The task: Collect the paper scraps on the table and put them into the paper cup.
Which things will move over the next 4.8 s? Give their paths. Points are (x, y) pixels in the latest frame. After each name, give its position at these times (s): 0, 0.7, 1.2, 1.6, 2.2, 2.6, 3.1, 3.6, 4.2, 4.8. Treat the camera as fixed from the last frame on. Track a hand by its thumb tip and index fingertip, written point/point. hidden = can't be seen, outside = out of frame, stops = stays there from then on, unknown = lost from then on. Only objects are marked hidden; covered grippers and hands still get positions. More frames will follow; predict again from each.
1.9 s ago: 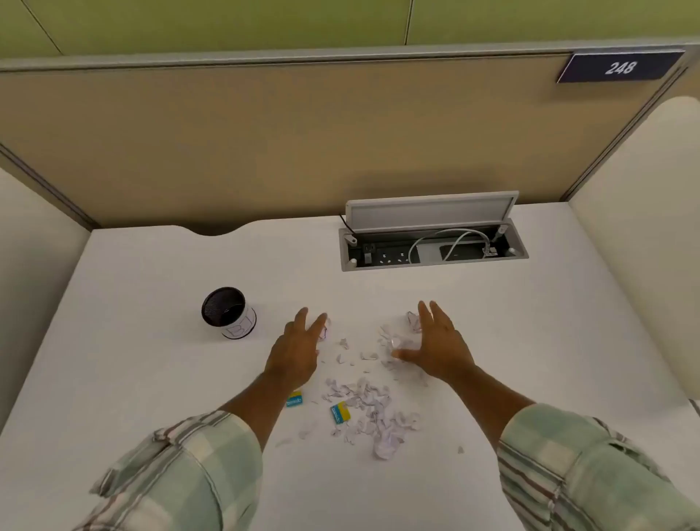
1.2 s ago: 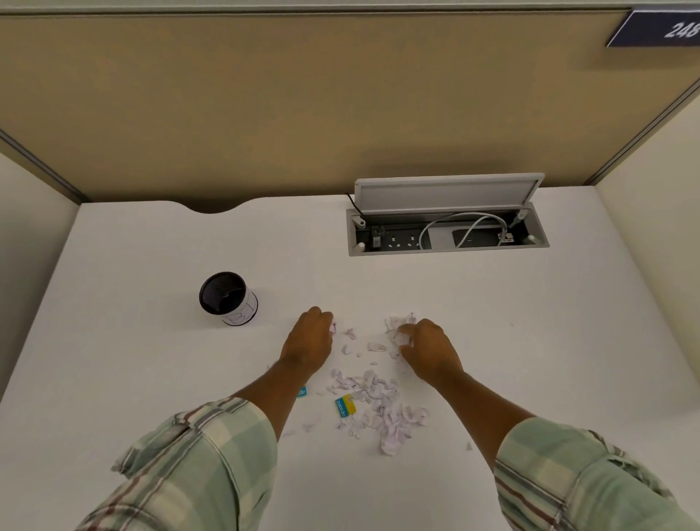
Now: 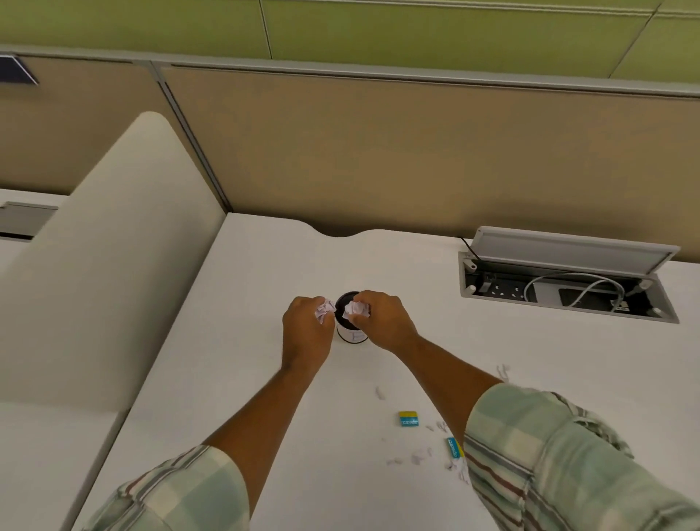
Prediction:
bunch of white paper scraps: (324, 310) (357, 310) (361, 317) (359, 321) hidden hidden hidden hidden hidden hidden
bunch of white paper scraps: (499, 463) (499, 463) (499, 463) (496, 451) (472, 457) (481, 452) (494, 453) (435, 394) (352, 303) (345, 313)
pinch of white paper scraps: hidden hidden hidden hidden hidden hidden (444, 470) (392, 397) (336, 322) (332, 316)
left hand: (328, 313)/(323, 300) (355, 311)/(350, 293) (365, 331)/(361, 314) (405, 433)/(384, 401) (463, 471)/(426, 435) (470, 469)/(448, 440) (433, 467)/(437, 470) (391, 396)/(393, 399) (335, 326)/(338, 327) (334, 318)/(336, 319)
right hand: (350, 312)/(356, 302) (390, 333)/(398, 316) (475, 377)/(482, 363) (506, 488)/(505, 415) (485, 488)/(474, 420) (504, 467)/(499, 460) (500, 466)/(509, 466) (429, 393)/(436, 393) (357, 301)/(357, 303) (355, 315)/(350, 310)

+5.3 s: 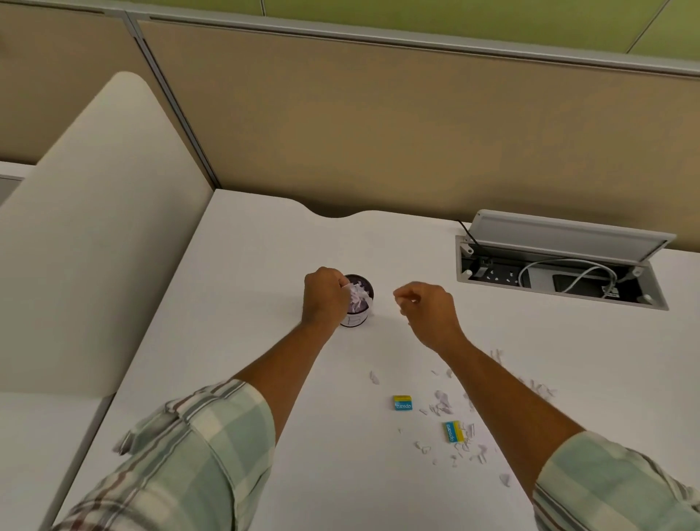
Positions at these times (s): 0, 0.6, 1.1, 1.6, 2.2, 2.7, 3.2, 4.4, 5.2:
bunch of white paper scraps: (537, 401) (537, 401) (529, 395) (507, 390) (445, 390) (453, 398) (452, 405) (456, 370) (342, 294)
pinch of white paper scraps: hidden hidden hidden hidden hidden hidden (444, 407) (413, 372) (315, 319)
left hand: (340, 293)/(348, 296) (342, 283)/(352, 282) (372, 293)/(376, 292) (404, 369)/(381, 353) (384, 393)/(384, 380) (372, 407)/(380, 409) (443, 410)/(439, 389) (410, 373)/(412, 368) (316, 315)/(313, 316)
right hand: (404, 299)/(397, 298) (488, 400)/(482, 398) (565, 401)/(559, 388) (517, 379)/(534, 370) (448, 384)/(446, 357) (466, 415)/(463, 383) (472, 426)/(468, 411) (451, 372)/(452, 369) (347, 303)/(353, 303)

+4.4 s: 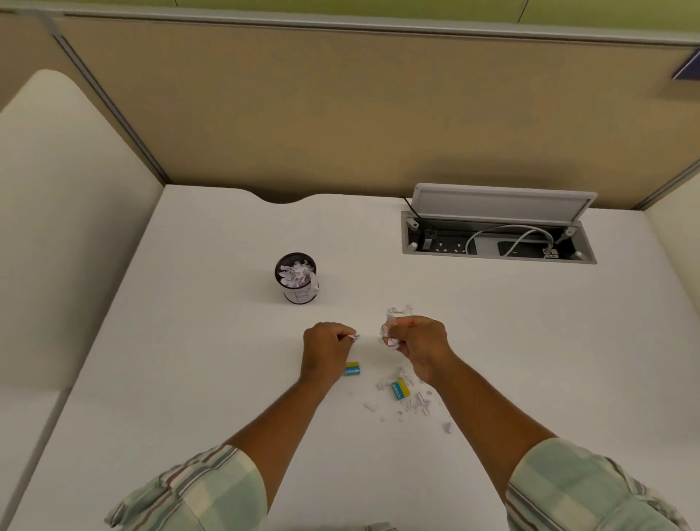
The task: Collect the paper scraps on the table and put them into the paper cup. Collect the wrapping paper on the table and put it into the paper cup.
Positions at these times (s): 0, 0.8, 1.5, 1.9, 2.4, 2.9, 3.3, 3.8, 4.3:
bunch of white paper scraps: (390, 330) (286, 271) (287, 269) (295, 269) hidden hidden hidden hidden hidden
pinch of white paper scraps: (353, 336) (258, 295) (270, 273) (288, 263) (284, 265) hidden hidden hidden hidden
left hand: (350, 337)/(353, 333) (259, 291)/(255, 292) (273, 272)/(269, 275) (274, 261)/(283, 255) (274, 266)/(274, 261) (315, 342)/(313, 318) (331, 363)/(322, 333) (351, 407)/(342, 376) (373, 421)/(369, 399)
right hand: (385, 331)/(385, 328) (292, 279)/(297, 279) (300, 262)/(291, 260) (322, 258)/(317, 257) (387, 286)/(380, 284) (398, 313)/(400, 293) (394, 344)/(391, 321) (432, 396)/(414, 365) (427, 409)/(423, 387)

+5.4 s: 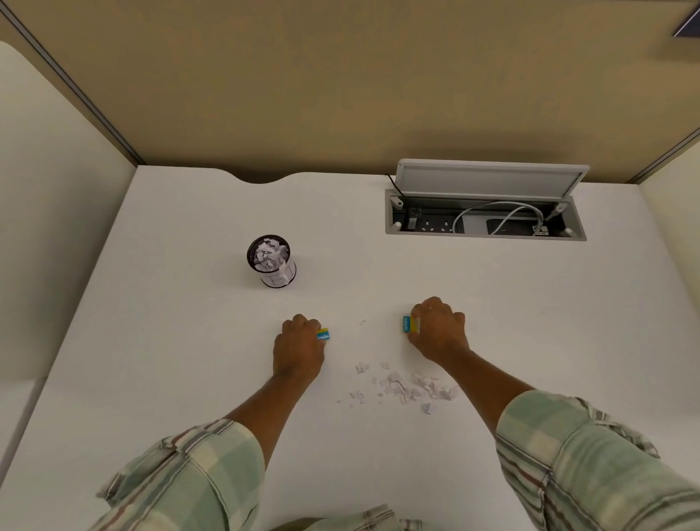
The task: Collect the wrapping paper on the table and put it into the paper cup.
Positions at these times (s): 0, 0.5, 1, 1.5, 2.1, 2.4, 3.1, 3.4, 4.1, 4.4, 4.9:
bunch of white paper scraps: (410, 389) (410, 389) (447, 394) (430, 403) (412, 403) (403, 402) (405, 399) (403, 392) (396, 401) (401, 402) (385, 372)
pinch of white paper scraps: hidden hidden hidden hidden hidden hidden hidden hidden hidden (382, 405) (335, 373)
left hand: (321, 339)/(317, 329) (341, 366)/(335, 339) (369, 425)/(356, 385) (369, 410)/(353, 373) (384, 413)/(374, 376) (339, 406)/(334, 388) (387, 407)/(379, 396) (404, 399)/(378, 375) (387, 392)/(387, 395) (378, 410)/(380, 409) (331, 381)/(334, 378)
right hand: (412, 330)/(416, 317) (363, 341)/(360, 312) (376, 407)/(371, 369) (464, 394)/(462, 377) (432, 383)/(433, 372) (420, 386)/(414, 373) (403, 423)/(417, 376) (401, 412)/(412, 369) (401, 398)/(399, 395) (413, 400)/(409, 399) (378, 377)/(385, 373)

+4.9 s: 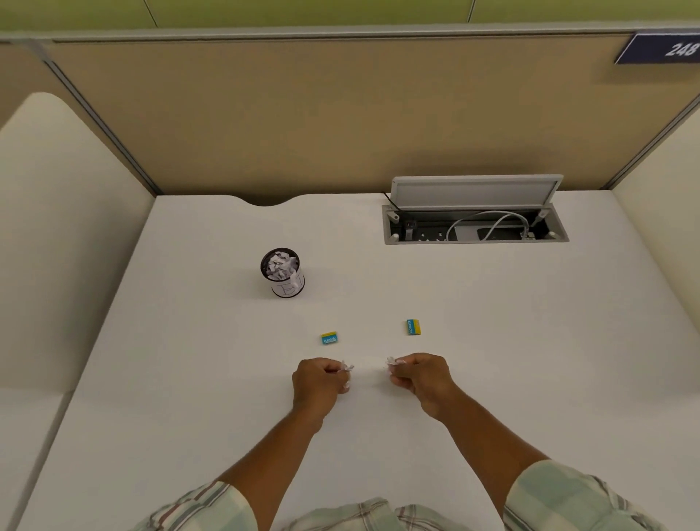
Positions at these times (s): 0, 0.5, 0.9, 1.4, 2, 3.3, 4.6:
bunch of white paper scraps: (393, 363) (307, 274) (282, 254) (284, 256) (276, 259) hidden hidden
pinch of white paper scraps: (346, 368) (281, 276) (266, 255) (269, 252) hidden hidden hidden
left hand: (342, 375)/(345, 372) (279, 281)/(280, 280) (262, 263)/(265, 267) (256, 259)/(263, 256) (253, 272)/(257, 265) (302, 323)/(308, 321) (373, 375)/(373, 377)
right hand: (386, 369)/(392, 366) (306, 281)/(310, 277) (284, 257)/(283, 259) (299, 252)/(289, 254) (271, 294)/(273, 264) (398, 323)/(393, 326) (391, 366)/(394, 368)

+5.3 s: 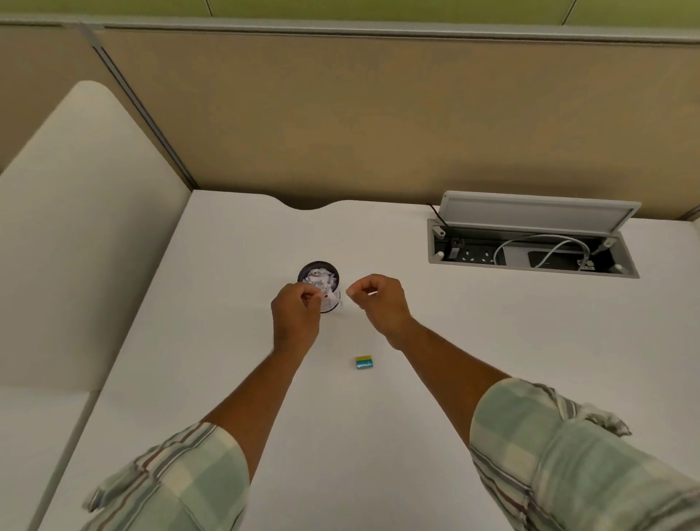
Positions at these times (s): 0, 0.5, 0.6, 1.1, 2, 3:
blue and yellow wrapper: (363, 362) (363, 362) (363, 362) (363, 362) (367, 367) (306, 280)
blue and yellow wrapper: (454, 359) (454, 359) (454, 359) (454, 359) (455, 368) (343, 282)
left hand: (318, 296)/(319, 296) (305, 280)/(303, 281) (305, 279)/(304, 281) (356, 328)/(353, 328) (366, 373)/(364, 366) (299, 287)/(301, 284)
right hand: (351, 293)/(351, 294) (329, 274)/(328, 273) (335, 273)/(334, 273) (409, 297)/(409, 300) (463, 370)/(463, 365) (356, 287)/(348, 285)

